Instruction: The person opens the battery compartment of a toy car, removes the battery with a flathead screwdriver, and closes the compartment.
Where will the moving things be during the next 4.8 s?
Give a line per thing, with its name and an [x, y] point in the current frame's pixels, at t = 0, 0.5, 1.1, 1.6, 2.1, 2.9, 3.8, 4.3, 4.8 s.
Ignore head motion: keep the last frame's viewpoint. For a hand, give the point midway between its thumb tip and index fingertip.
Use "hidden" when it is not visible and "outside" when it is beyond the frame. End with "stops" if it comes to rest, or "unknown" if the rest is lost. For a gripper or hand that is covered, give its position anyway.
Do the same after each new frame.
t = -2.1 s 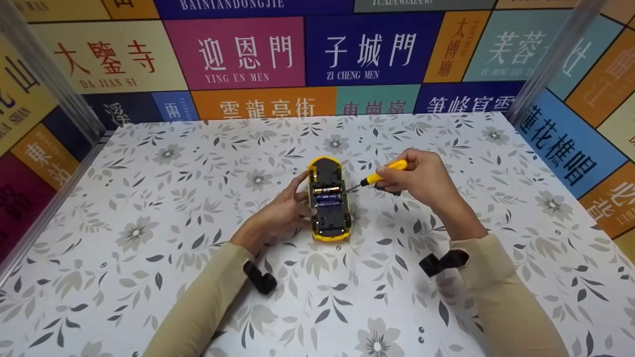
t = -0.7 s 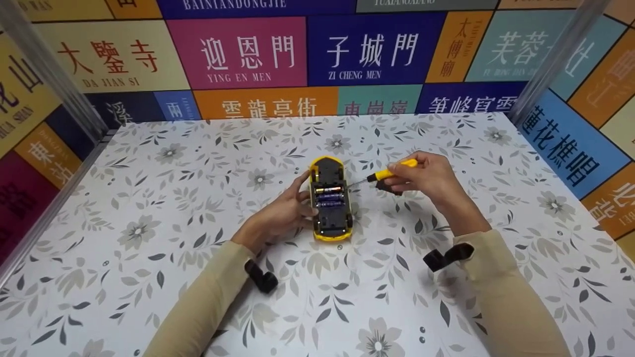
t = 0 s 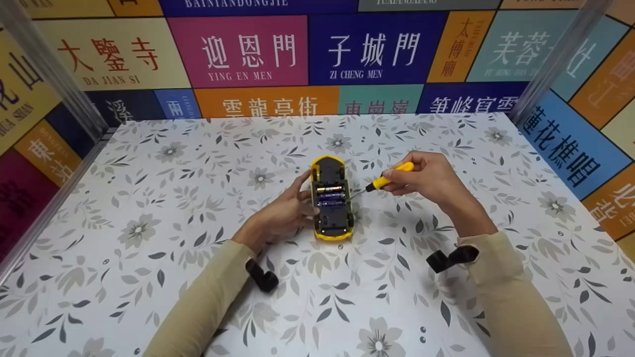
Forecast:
right hand: [394, 170] [387, 174] [379, 178] [393, 173] [378, 180] [390, 172] [390, 164] [381, 177] [381, 177]

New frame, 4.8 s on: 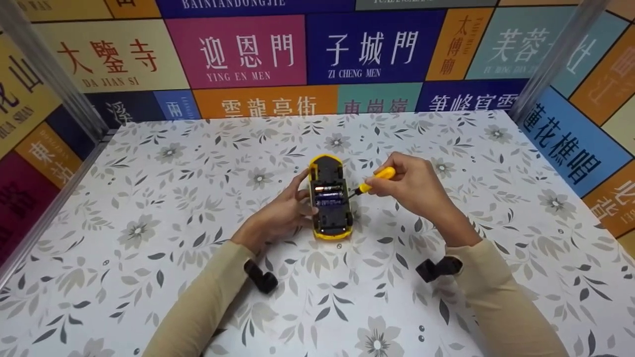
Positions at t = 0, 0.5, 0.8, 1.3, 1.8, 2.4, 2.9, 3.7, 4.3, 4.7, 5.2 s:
yellow-handled screwdriver: [371, 183] [379, 183] [380, 185] [385, 181] [378, 183] [365, 187] [365, 183] [359, 187] [366, 183] stops
right hand: [379, 176] [391, 173] [393, 175] [398, 170] [389, 173] [371, 183] [370, 179] [361, 184] [370, 172] [374, 170] [373, 166]

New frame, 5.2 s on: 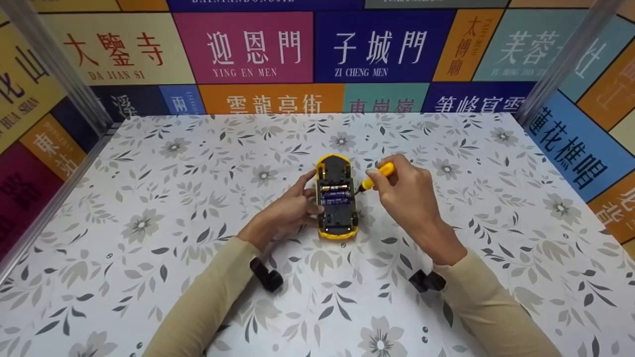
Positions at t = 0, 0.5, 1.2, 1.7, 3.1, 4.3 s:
yellow-handled screwdriver: [371, 180] [396, 156] [434, 145] [448, 144] [460, 175] [461, 180]
right hand: [380, 165] [409, 138] [451, 129] [465, 135] [473, 177] [462, 159]

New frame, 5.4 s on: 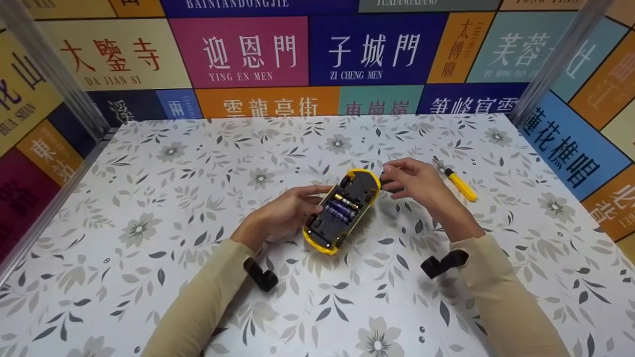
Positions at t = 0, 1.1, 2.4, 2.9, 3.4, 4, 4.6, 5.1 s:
yellow toy car: [341, 210] [344, 196] [350, 191] [350, 198] [353, 207] [349, 207] [348, 207] [344, 208]
left hand: [334, 195] [321, 172] [319, 181] [319, 189] [322, 195] stops
right hand: [390, 162] [388, 167] [396, 174] [393, 177] [379, 183] [353, 196] [347, 200] [348, 204]

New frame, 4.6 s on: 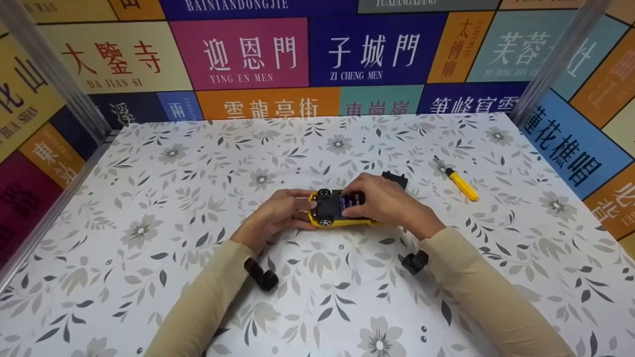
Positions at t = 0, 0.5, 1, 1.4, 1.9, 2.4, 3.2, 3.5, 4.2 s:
purple battery: [343, 203] [342, 205] hidden hidden hidden [343, 208] [388, 165] [408, 162] [423, 179]
right hand: [348, 201] [349, 204] [348, 197] [347, 199] [349, 212] [351, 206] [395, 155] [414, 150] [427, 168]

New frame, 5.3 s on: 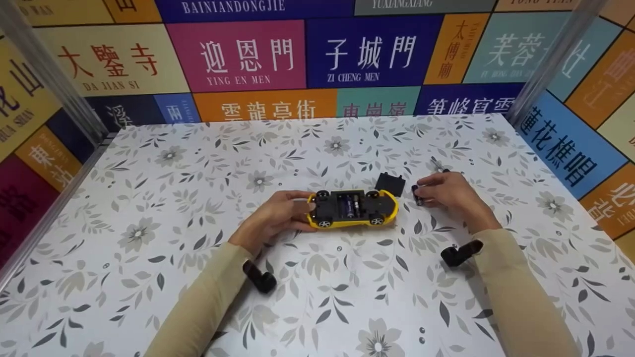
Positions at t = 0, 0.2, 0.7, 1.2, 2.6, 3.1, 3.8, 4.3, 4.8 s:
purple battery: [349, 206] [349, 206] [349, 206] [349, 206] [349, 202] [350, 204] [351, 209] [353, 199] [362, 182]
right hand: [420, 183] [418, 178] [391, 173] [369, 187] [351, 200] [354, 202] [356, 213] [356, 191] [363, 170]

